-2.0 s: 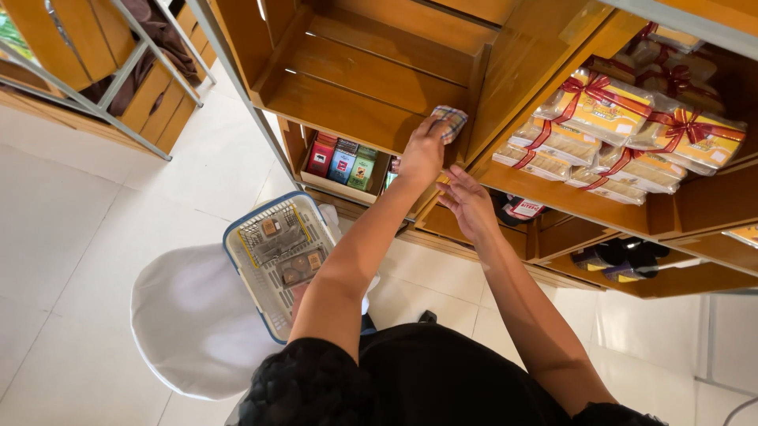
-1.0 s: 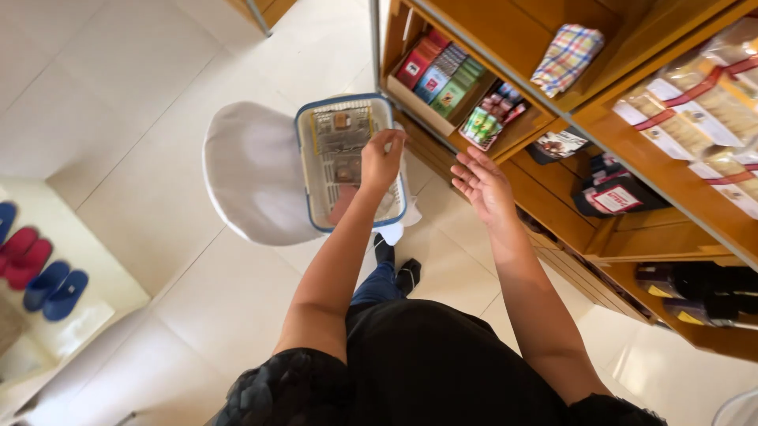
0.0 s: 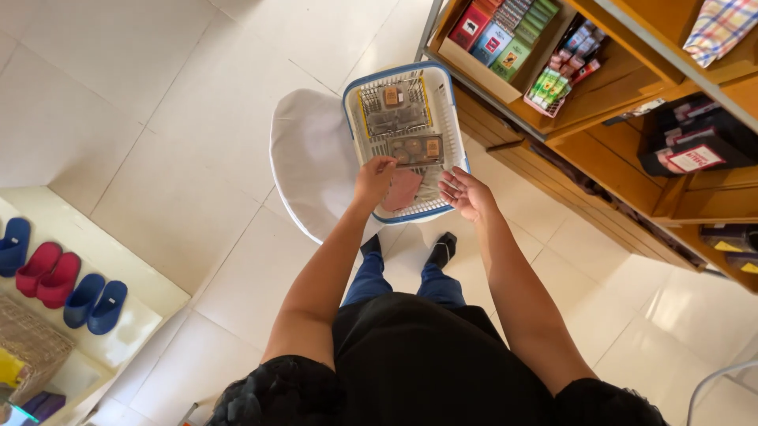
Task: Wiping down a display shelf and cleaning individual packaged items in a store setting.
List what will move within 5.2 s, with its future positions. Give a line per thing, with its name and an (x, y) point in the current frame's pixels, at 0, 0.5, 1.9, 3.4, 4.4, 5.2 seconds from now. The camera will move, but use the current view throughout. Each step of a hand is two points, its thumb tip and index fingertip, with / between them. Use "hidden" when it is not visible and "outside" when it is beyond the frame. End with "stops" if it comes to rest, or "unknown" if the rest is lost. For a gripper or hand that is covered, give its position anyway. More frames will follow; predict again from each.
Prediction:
pink cloth: (402, 189) (397, 173) (389, 163) (519, 173) (479, 96) (445, 118)
clear box of cookies: (416, 149) (416, 149) (426, 147) (524, 192) (545, 122) (506, 137)
left hand: (392, 166)/(396, 162) (400, 181)/(400, 179) (385, 162)/(374, 150) (502, 167)/(512, 167) (465, 109)/(478, 69) (442, 122)/(446, 92)
right hand: (457, 173)/(455, 167) (448, 168)/(446, 166) (430, 151)/(438, 152) (557, 197)/(554, 184) (587, 135)/(568, 134) (516, 167)/(545, 159)

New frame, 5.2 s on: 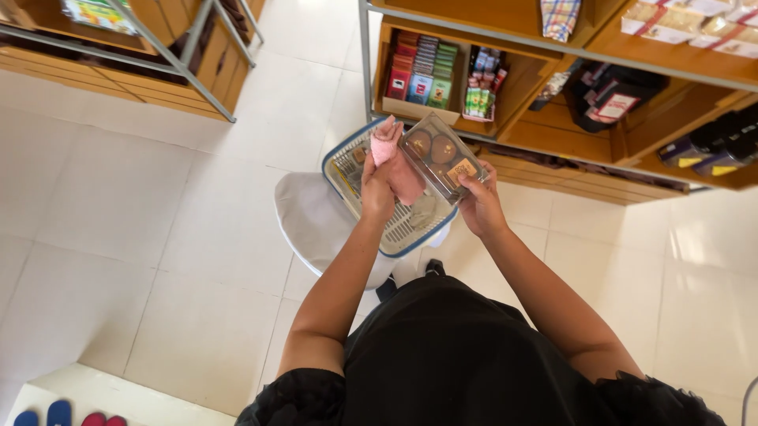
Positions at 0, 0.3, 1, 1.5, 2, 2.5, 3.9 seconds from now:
pink cloth: (394, 160) (411, 163) (528, 182) (556, 205) (561, 214) (494, 169) (449, 126)
clear box of cookies: (443, 156) (453, 171) (550, 189) (611, 182) (620, 179) (542, 163) (484, 81)
left hand: (393, 163)/(387, 142) (409, 167)/(408, 149) (512, 197)/(523, 181) (545, 208)/(546, 187) (554, 208)/(544, 192) (489, 159)/(483, 150) (436, 104)/(446, 108)
right hand: (460, 174)/(479, 161) (479, 185)/(487, 178) (549, 206)/(542, 199) (606, 187)/(599, 190) (616, 188)/(613, 188) (563, 174)/(546, 167) (505, 81)/(491, 90)

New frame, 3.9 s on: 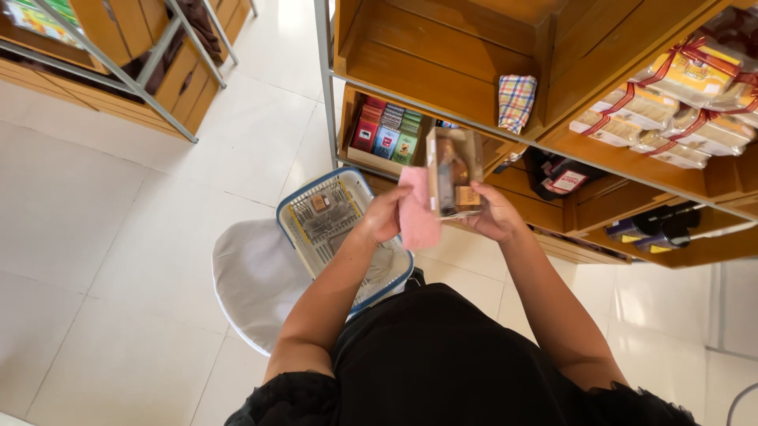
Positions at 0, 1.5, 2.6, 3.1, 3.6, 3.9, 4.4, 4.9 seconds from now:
pink cloth: (417, 208) (412, 230) (374, 280) stops
clear box of cookies: (454, 173) (429, 186) (438, 267) (421, 267) (393, 259) (386, 246) (409, 226) (473, 201)
left hand: (406, 186)/(416, 188) (409, 206)/(408, 191) (368, 297)/(367, 286) (376, 280)/(373, 269) (368, 266)/(370, 260) (362, 262)/(362, 248) (385, 232)/(385, 232) (407, 189)/(408, 180)
right hand: (473, 179)/(460, 181) (442, 207)/(442, 189) (455, 279)/(460, 272) (444, 277)/(442, 276) (425, 266)/(408, 265) (419, 256)/(402, 255) (442, 236)/(426, 238) (506, 210)/(492, 201)

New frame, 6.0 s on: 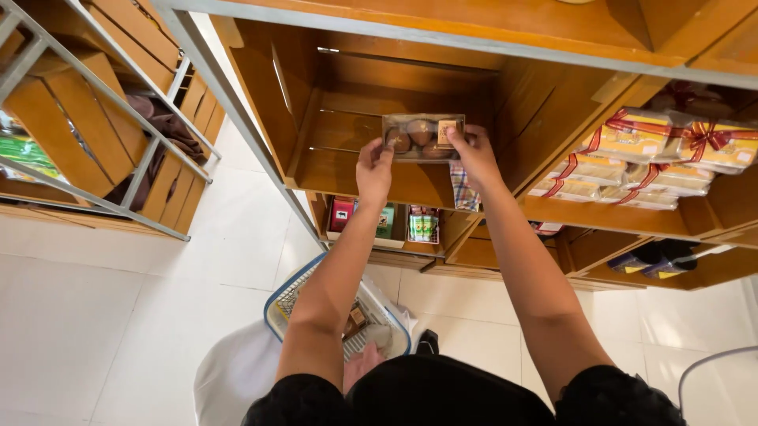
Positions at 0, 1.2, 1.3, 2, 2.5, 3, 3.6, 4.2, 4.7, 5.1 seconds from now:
plaid cloth: (464, 189) (464, 189) (464, 189) (465, 167) (436, 195) (341, 325) (334, 323) (346, 329) (345, 337) (345, 337)
clear box of cookies: (423, 137) (442, 106) (444, 109) stops
clear box of cookies: (353, 321) (353, 321) (353, 321) (353, 321) (353, 321) (353, 321) (353, 321) (353, 321) (341, 297) (344, 299)
white tissue: (379, 335) (379, 335) (379, 335) (379, 335) (379, 335) (379, 335) (372, 304) (379, 300) (331, 320) (326, 311)
left hand: (392, 146)/(383, 141) (416, 109)/(408, 107) (417, 110)/(409, 109) (379, 206)/(383, 201) (350, 322)/(353, 316) (343, 328)/(343, 326) (326, 330)/(324, 318) (338, 332)/(338, 321) (331, 308)/(324, 317) (325, 306)/(317, 302)
right hand: (450, 127)/(467, 128) (453, 142)/(468, 122) (449, 157)/(456, 133) (449, 190)/(448, 174) (450, 217)/(431, 206) (346, 353)/(344, 328) (371, 319)/(374, 307) (375, 308)/(379, 298) (350, 294)/(358, 289) (349, 298)/(368, 296)

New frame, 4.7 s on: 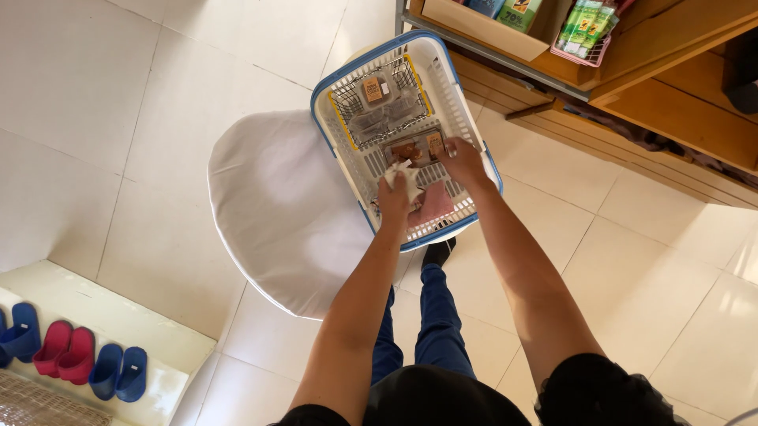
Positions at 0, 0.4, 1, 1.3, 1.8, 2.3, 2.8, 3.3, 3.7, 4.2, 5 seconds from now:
clear box of cookies: (416, 149) (414, 152) (474, 200) (473, 248) (528, 295) (652, 310) outside outside outside outside outside
white tissue: (403, 180) (390, 164) (401, 180) (419, 186) (558, 332) (739, 352) outside outside outside outside outside
left hand: (408, 164)/(390, 172) (390, 157)/(378, 148) (406, 169)/(395, 157) (423, 191)/(422, 161) (528, 336)/(577, 330) (692, 350)/(747, 347) outside outside (756, 303)/outside (724, 109)/outside outside
right hand: (435, 150)/(445, 143) (426, 153)/(448, 156) (501, 207)/(501, 197) (506, 258)/(506, 236) (547, 299)/(546, 270) (669, 316)/(655, 286) outside outside outside outside outside

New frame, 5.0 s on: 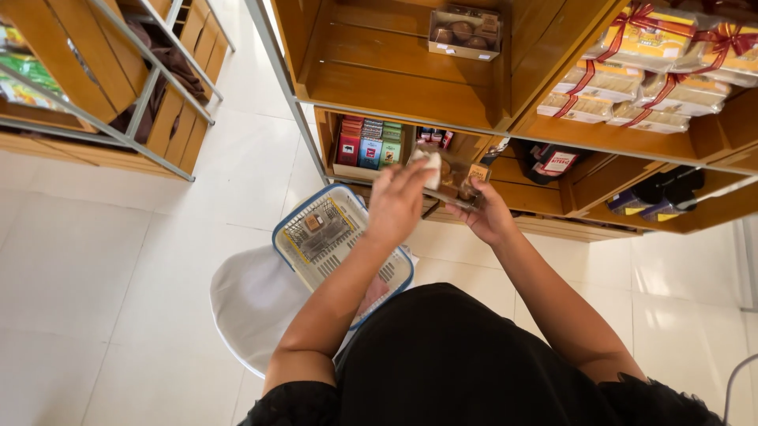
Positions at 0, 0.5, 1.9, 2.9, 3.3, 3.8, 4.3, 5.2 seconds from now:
clear box of cookies: (450, 176) (469, 173) (421, 240) (430, 205) (447, 212) (460, 233) (454, 246) (430, 203)
white tissue: (428, 167) (441, 186) (423, 191) (395, 180) (390, 175) (428, 178) (436, 221) (400, 199)
left hand: (420, 182)/(435, 173) (433, 202)/(449, 195) (422, 186)/(428, 169) (427, 180)/(395, 167) (391, 172)/(380, 163) (428, 171)/(421, 158) (448, 239)/(442, 214) (428, 204)/(402, 186)
right hand: (476, 176)/(465, 182) (502, 173)/(486, 180) (446, 234)/(431, 210) (446, 228)/(448, 207) (474, 229)/(461, 206) (494, 239)/(471, 218) (469, 219)/(452, 204) (435, 225)/(435, 217)

